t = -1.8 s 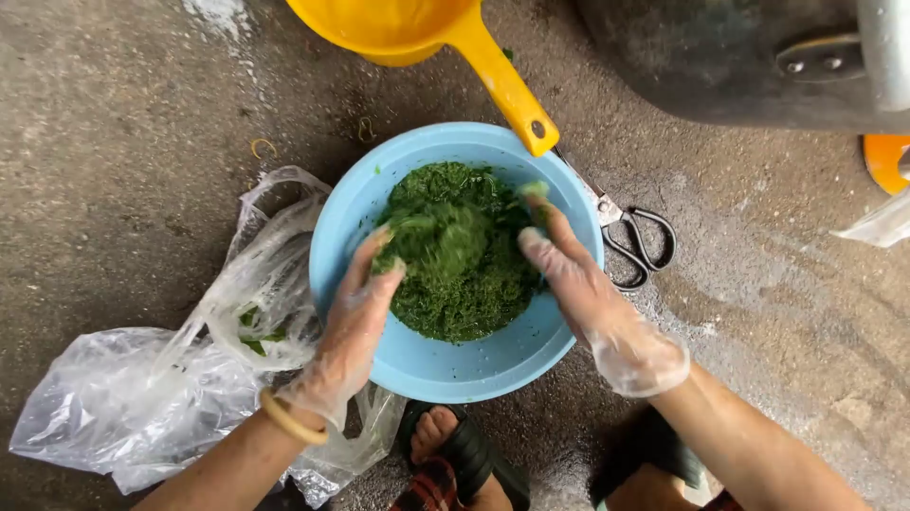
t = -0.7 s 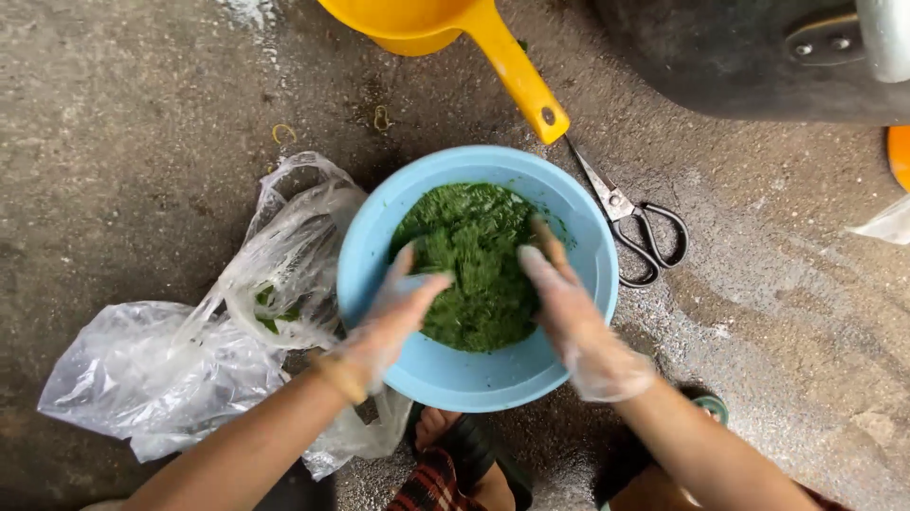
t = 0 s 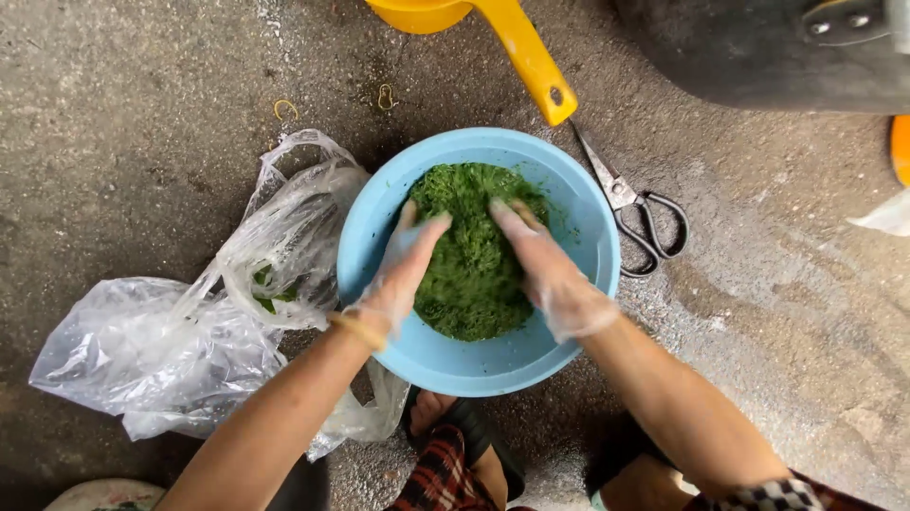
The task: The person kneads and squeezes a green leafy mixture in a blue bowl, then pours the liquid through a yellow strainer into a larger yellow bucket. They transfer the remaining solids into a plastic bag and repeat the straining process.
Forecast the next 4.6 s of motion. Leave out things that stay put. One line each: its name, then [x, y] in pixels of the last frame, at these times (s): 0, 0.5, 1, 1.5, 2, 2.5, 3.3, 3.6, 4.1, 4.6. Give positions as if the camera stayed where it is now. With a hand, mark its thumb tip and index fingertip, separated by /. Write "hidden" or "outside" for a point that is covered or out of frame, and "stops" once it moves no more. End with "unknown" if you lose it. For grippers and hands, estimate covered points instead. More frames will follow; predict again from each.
green leafy mixture: [472, 251] [479, 262] [478, 276] [479, 284] [480, 302] [481, 314] [430, 240] [416, 247] [435, 244] [434, 248]
light blue plastic bowl: [478, 261] [478, 261] [478, 261] [478, 261] [478, 261] [486, 323] [434, 258] stops
left hand: [452, 215]/[412, 198] [477, 298]/[445, 245] [474, 233]/[440, 202] [452, 282]/[435, 253] [477, 260]/[451, 220] [443, 289]/[444, 248] [417, 225]/[396, 195] [386, 226]/[404, 211] [423, 323]/[422, 241] [405, 289]/[381, 224]
right hand: [486, 194]/[510, 200] [460, 270]/[485, 243] [446, 256]/[478, 197] [461, 273]/[496, 252] [464, 273]/[475, 222] [455, 280]/[501, 249] [421, 224]/[463, 191] [397, 206]/[422, 237] [472, 333]/[442, 253] [501, 295]/[480, 194]

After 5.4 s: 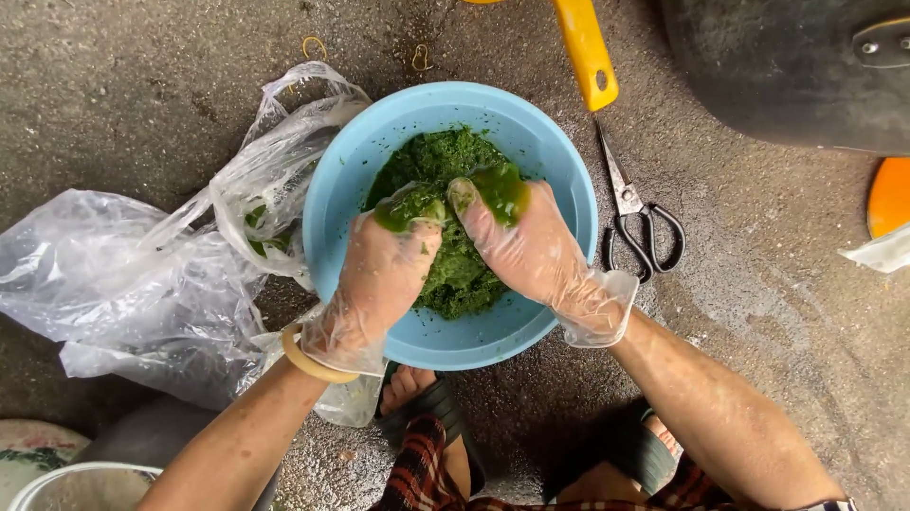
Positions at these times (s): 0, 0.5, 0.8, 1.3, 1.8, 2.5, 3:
left hand: [431, 215]/[434, 210] [416, 284]/[421, 209] [398, 239]/[415, 159] [411, 244]/[417, 199] [399, 232]/[408, 185] [428, 327]/[429, 240] [428, 281]/[400, 205]
right hand: [453, 188]/[464, 199] [495, 285]/[444, 239] [525, 243]/[486, 160] [469, 229]/[462, 183] [510, 230]/[499, 198] [495, 323]/[475, 244] [489, 246]/[491, 185]

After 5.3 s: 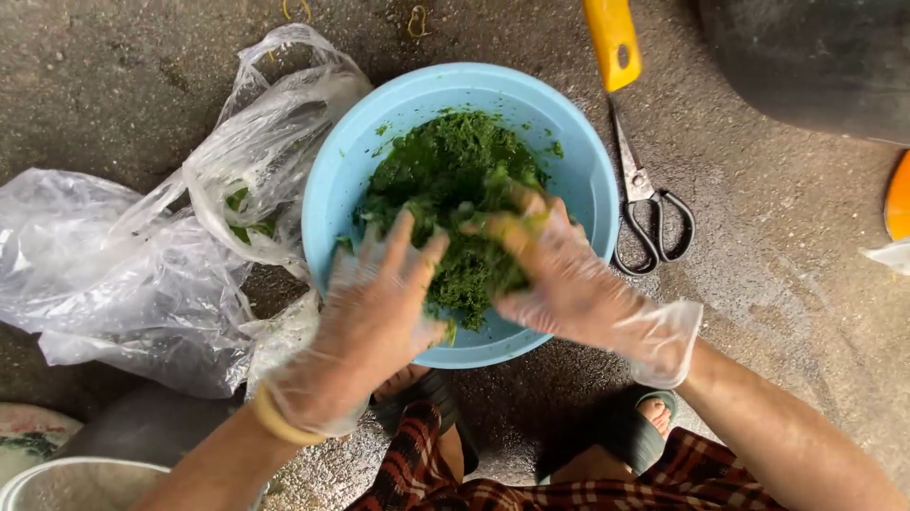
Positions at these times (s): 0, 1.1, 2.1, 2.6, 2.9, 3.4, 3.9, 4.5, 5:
green leafy mixture: [455, 210] [448, 156] [481, 155] [476, 155] [468, 153] [463, 151] [464, 158] [470, 166] [493, 217]
light blue plastic bowl: [461, 216] [461, 216] [474, 165] [476, 157] [480, 154] [477, 161] [464, 183] [475, 204] [475, 204]
left hand: [442, 319]/[446, 232] [440, 226]/[415, 141] [389, 217]/[382, 175] [387, 199]/[398, 174] [392, 204]/[393, 175] [389, 208]/[400, 182] [378, 230]/[387, 200] [429, 179]/[428, 137] [476, 280]/[485, 207]
right hand: [489, 292]/[469, 225] [492, 215]/[469, 123] [433, 233]/[409, 177] [484, 266]/[445, 172] [446, 159]/[444, 119] [484, 180]/[494, 192] [534, 346]/[523, 344] [521, 166]/[508, 124] [530, 259]/[537, 196]

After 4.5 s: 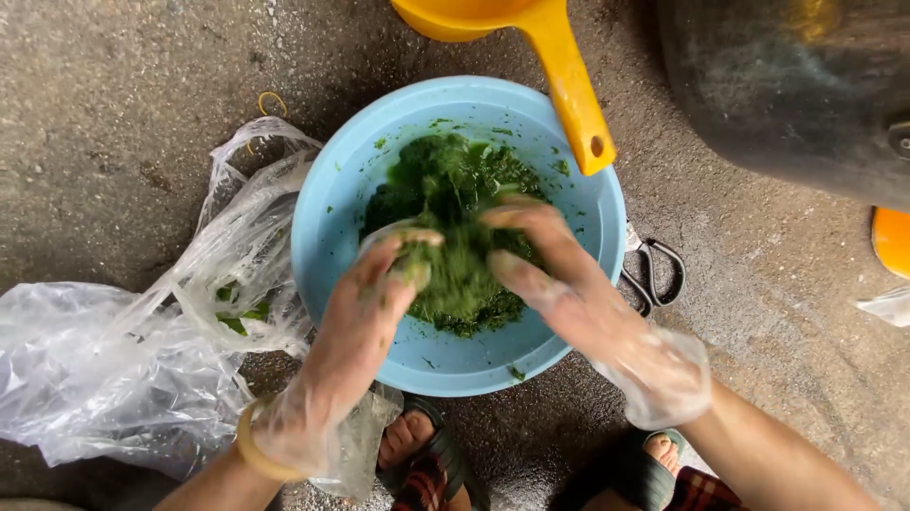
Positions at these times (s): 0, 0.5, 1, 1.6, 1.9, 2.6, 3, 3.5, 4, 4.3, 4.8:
green leafy mixture: [455, 238] [483, 282] [465, 258] [468, 252] [467, 250] [475, 272] [466, 266] [467, 254] [462, 264] [464, 245] [474, 267]
left hand: [415, 267]/[411, 217] [470, 357]/[473, 289] [456, 479]/[460, 441] [467, 235]/[444, 189] [456, 379]/[467, 287] [431, 328]/[401, 262] [438, 314]/[434, 268] [432, 307]/[448, 224] [423, 366]/[430, 278] [423, 283]/[434, 251] [447, 254]/[435, 181]
right hand: [505, 250]/[489, 209] [521, 339]/[525, 263] [554, 462]/[543, 441] [507, 247]/[514, 202] [501, 381]/[487, 281] [532, 311]/[564, 218] [501, 290]/[488, 253] [490, 331]/[467, 265] [518, 315]/[480, 268] [504, 283]/[468, 258] [467, 238]/[486, 196]

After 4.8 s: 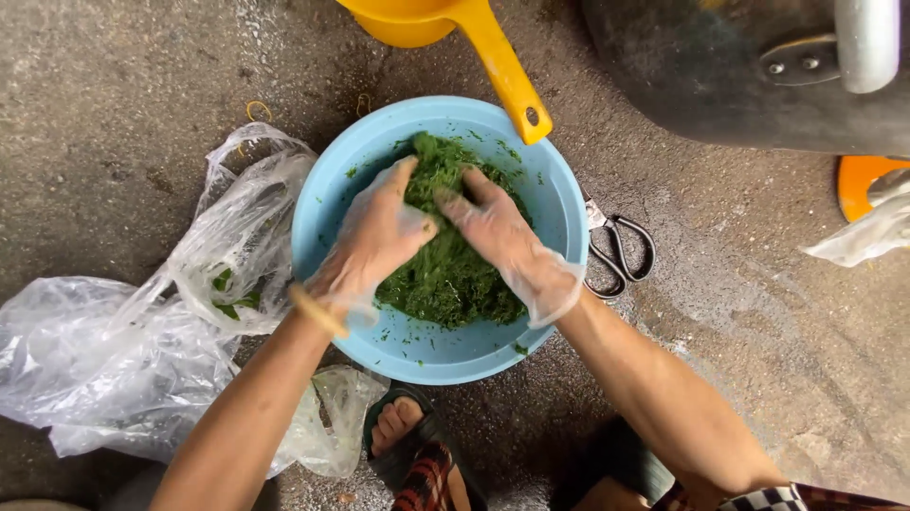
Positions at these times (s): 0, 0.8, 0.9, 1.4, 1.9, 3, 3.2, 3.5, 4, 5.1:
green leafy mixture: [446, 238] [444, 237] [444, 237] [444, 237] [443, 229] [410, 252] stops
light blue plastic bowl: [439, 240] [441, 240] [443, 248] [442, 247] [441, 243] [447, 237] [456, 236] [392, 271] [452, 243] [421, 284]
yellow plastic water scoop: [412, 13] [412, 13] [412, 13] [412, 13] [412, 13] outside outside outside outside [473, 68]
left hand: [421, 228]/[407, 163] [395, 293]/[401, 270] [415, 304]/[400, 297] [391, 290]/[402, 273] [406, 262]/[407, 234] [409, 277]/[414, 270] [418, 267]/[425, 238] [436, 423]/[433, 400] [430, 265]/[418, 267] [300, 240]/[304, 221]
right hand: [423, 191]/[448, 166] [498, 279]/[477, 254] [524, 261]/[488, 224] [526, 186]/[512, 166] [452, 250]/[427, 214] [489, 65]/[503, 55] [544, 84]/[528, 84] [171, 446]/[191, 460] outside outside

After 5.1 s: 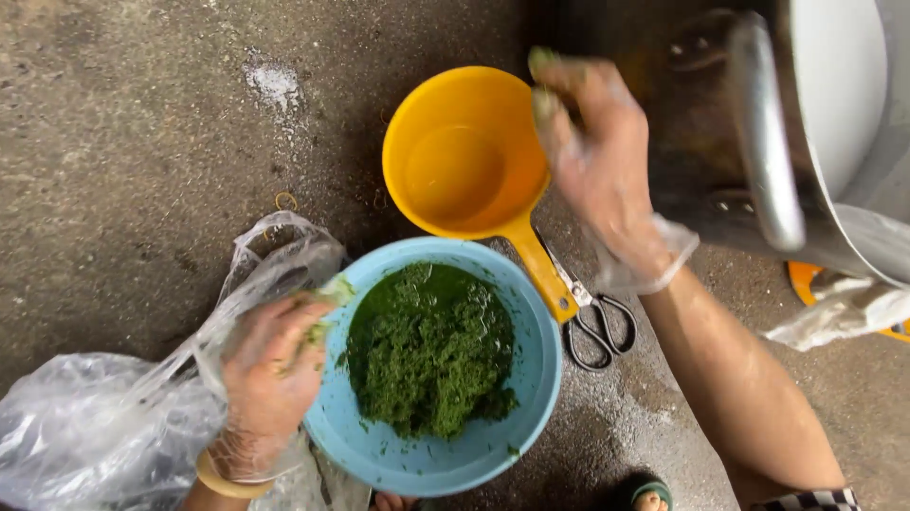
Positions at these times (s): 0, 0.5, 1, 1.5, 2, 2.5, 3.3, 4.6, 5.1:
green leafy mixture: [429, 351] [429, 351] [429, 351] [429, 351] [429, 351] [429, 351] [440, 364] [443, 361] [433, 385]
light blue plastic bowl: [429, 366] [447, 363] [447, 379] [438, 381] [444, 374] [436, 374] stops
yellow mesh strainer: hidden hidden hidden outside outside [490, 173] [505, 187] stops
metal spoon: hidden hidden hidden [274, 20] [254, 217] stops
left hand: [319, 324]/[327, 310] [382, 380]/[376, 367] [374, 386]/[371, 363] [359, 365]/[361, 346] [359, 391]/[360, 374] [385, 397]/[396, 375] [421, 352]/[393, 326] [439, 336]/[432, 324] [421, 378]/[423, 353]

